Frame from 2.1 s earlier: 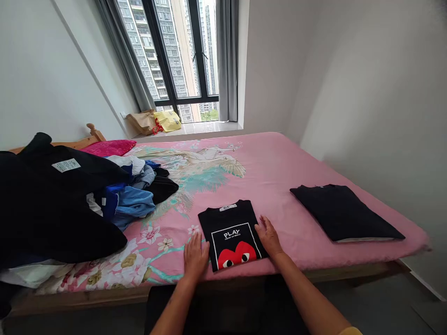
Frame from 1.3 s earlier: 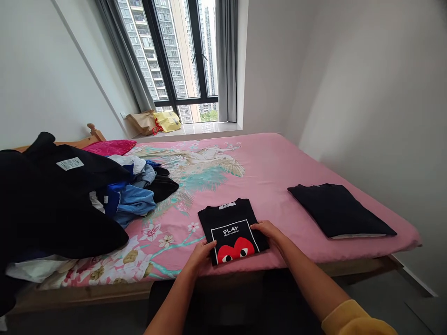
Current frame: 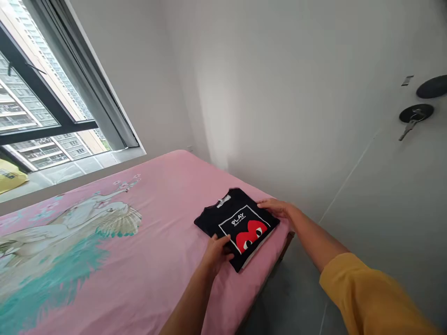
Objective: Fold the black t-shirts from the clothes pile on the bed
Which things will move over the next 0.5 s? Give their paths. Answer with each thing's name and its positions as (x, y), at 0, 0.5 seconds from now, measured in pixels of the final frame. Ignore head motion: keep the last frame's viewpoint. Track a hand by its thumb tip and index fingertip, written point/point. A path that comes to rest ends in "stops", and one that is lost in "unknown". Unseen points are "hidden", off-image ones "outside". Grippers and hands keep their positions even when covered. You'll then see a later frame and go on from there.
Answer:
left hand: (230, 234)/(226, 230) (243, 244)/(238, 248)
right hand: (256, 205)/(254, 205) (259, 211)/(264, 218)

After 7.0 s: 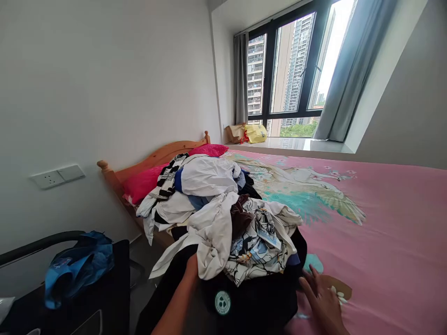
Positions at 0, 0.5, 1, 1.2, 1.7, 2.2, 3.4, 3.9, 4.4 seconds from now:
white shirt: (210, 233) (219, 197) (228, 163) (216, 186) (221, 182) outside outside outside outside
black garment with round green logo: (241, 296) (244, 253) (246, 218) (247, 216) (251, 220) stops
bundle of brown, yellow and patterned clothes: (258, 237) (254, 182) (249, 133) (268, 172) stops

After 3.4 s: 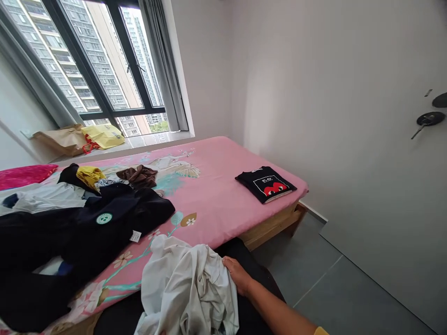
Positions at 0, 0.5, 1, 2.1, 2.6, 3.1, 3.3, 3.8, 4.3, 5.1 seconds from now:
white shirt: (189, 288) (188, 278) (194, 309) hidden (197, 270) (206, 311) (210, 312) (206, 311) (201, 310) (250, 256)
black garment with round green logo: (87, 237) (87, 237) (87, 237) (105, 220) (86, 228) (66, 246) stops
right hand: (221, 258)/(222, 266) (209, 270)/(204, 269) (226, 274)/(220, 264) unknown

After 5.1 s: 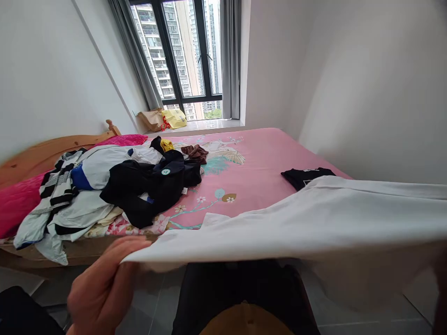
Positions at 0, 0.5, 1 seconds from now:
white shirt: (293, 231) (243, 226) (242, 233)
left hand: (138, 260)/(146, 248) (181, 216)/(181, 213) unknown

